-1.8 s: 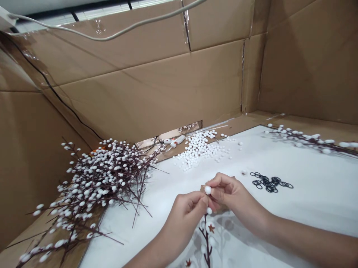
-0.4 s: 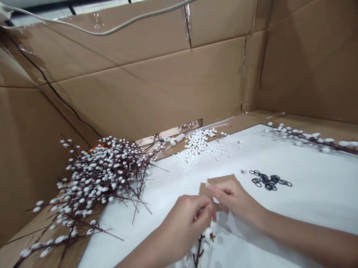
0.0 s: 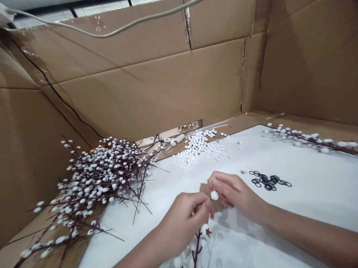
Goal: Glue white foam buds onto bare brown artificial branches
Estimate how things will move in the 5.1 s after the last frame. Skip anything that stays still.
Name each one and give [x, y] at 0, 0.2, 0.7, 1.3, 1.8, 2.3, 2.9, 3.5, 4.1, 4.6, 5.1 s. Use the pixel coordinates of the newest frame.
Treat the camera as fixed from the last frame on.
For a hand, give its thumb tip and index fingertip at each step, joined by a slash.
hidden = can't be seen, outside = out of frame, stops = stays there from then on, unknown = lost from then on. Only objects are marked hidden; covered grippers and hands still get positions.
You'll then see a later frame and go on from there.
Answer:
brown branch with white buds and stars: [197, 246] [198, 248] [200, 252] [195, 236] [194, 199] [234, 142] [337, 150] [324, 150] hidden hidden hidden
white foam bud: [214, 195] [214, 197] [209, 189] [204, 182] hidden hidden hidden hidden hidden hidden hidden
left hand: [206, 206]/[208, 220] [206, 207]/[209, 223] [208, 212]/[214, 230] [203, 187]/[207, 203] [170, 174]/[172, 171] [162, 168]/[162, 172] [160, 168]/[154, 192] [168, 167]/[160, 187] [162, 166]/[166, 181] [166, 170]/[170, 178] [165, 169]/[166, 187]
right hand: [211, 181]/[213, 195] [211, 188]/[220, 207] [208, 189]/[217, 218] [216, 168]/[212, 194] [200, 221]/[193, 211] [241, 156]/[236, 151] [354, 155]/[326, 144] unknown

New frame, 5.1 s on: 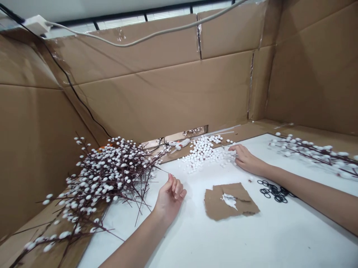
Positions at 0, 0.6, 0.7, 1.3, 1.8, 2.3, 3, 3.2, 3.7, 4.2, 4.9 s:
left hand: [171, 171]/[171, 190] [171, 171]/[174, 182] [176, 172]/[176, 178] [177, 177]/[175, 184] [191, 189]/[185, 178] [188, 197]/[178, 186] [186, 190]/[181, 179] [191, 195]/[185, 184] [192, 200]/[186, 195] [191, 203]/[188, 196] [189, 203]/[189, 195]

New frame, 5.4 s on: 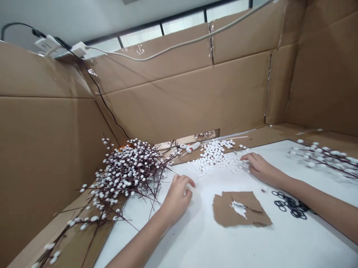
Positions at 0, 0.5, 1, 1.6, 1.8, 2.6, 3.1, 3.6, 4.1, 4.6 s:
brown branch with white buds: hidden hidden hidden [121, 155] [117, 143] [155, 154] [194, 158] [195, 161] stops
left hand: [186, 193]/[195, 190] [140, 178]/[136, 187] [143, 172]/[139, 170] [122, 158]/[121, 156] [119, 158]/[119, 157] [150, 169]/[152, 177] [190, 173]/[191, 183] [189, 175]/[191, 186] stops
right hand: [251, 167]/[241, 162] [250, 166]/[240, 162] [250, 167]/[240, 163] [251, 166]/[240, 162] [250, 166]/[240, 163] [250, 166]/[240, 163] [253, 164]/[244, 163] [212, 160]/[210, 158] [216, 156]/[215, 154] unknown

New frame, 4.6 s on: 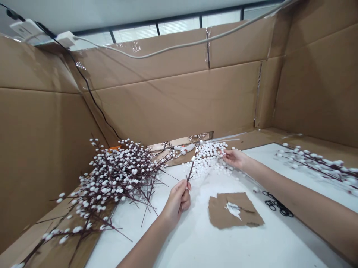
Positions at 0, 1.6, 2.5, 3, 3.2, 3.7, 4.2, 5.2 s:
brown branch with white buds: [192, 164] [194, 165] [194, 165] [195, 165] [195, 166] [215, 173] [222, 176] [223, 177]
white foam bud: hidden hidden [236, 158] [245, 159] [253, 162] hidden hidden hidden
white foam bud: hidden hidden hidden [255, 169] [262, 172] hidden hidden hidden

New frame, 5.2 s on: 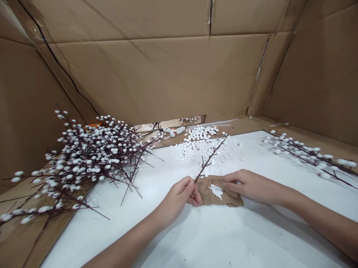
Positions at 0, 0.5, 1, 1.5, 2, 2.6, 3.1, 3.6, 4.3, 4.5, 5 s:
brown branch with white buds: [210, 159] [211, 158] [212, 157] [216, 158] [231, 168] [227, 167] [222, 163] [218, 161] [215, 159] stops
small cardboard glue strip: [224, 182] [222, 182] [219, 174] [216, 174] [208, 176] [206, 178] [220, 167] stops
left hand: [197, 180]/[196, 193] [197, 180]/[195, 194] [197, 182]/[196, 193] [195, 179]/[198, 196] [203, 187]/[204, 207] [202, 185]/[203, 205] [200, 184]/[201, 200] [199, 182]/[200, 197] [198, 182]/[200, 195] stops
right hand: [222, 185]/[234, 195] [222, 187]/[239, 194] [220, 175]/[236, 183] [215, 171]/[227, 181] [213, 180]/[211, 185] [212, 180]/[210, 185] [219, 165]/[227, 175] [221, 163]/[234, 172] [220, 164]/[234, 173] [220, 163]/[233, 174] [221, 164]/[236, 173]

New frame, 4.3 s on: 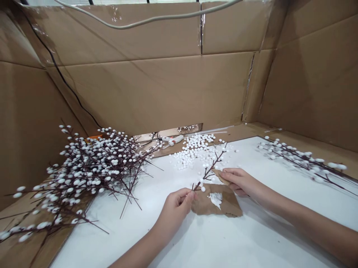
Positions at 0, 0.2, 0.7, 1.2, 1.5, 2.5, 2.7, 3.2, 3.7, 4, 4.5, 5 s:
brown branch with white buds: [211, 167] [211, 168] [209, 168] [221, 177] [216, 174] [210, 171] [211, 172] [210, 171] [201, 170] [197, 169] [200, 171] [246, 189]
small cardboard glue strip: [218, 173] [217, 174] [217, 173] [225, 156] [224, 156] [230, 151] [234, 147] [233, 149] [230, 154] [221, 186] hidden hidden
left hand: [196, 191]/[199, 204] [196, 191]/[198, 203] [194, 189]/[197, 201] [199, 195]/[202, 211] [198, 193]/[199, 209] [193, 191]/[196, 206] [194, 191]/[196, 205] [194, 191]/[196, 205] [189, 188]/[193, 201] [186, 186]/[191, 198] [189, 187]/[191, 200] [204, 209]/[205, 229]
right hand: [216, 172]/[230, 181] [216, 171]/[229, 181] [217, 172]/[232, 180] [225, 159]/[229, 166] [228, 159]/[230, 166] [232, 153]/[238, 164] [237, 149]/[241, 160] [235, 150]/[241, 162] [232, 156]/[239, 167] [225, 186]/[241, 196] [230, 167]/[246, 180] [211, 176]/[207, 177]

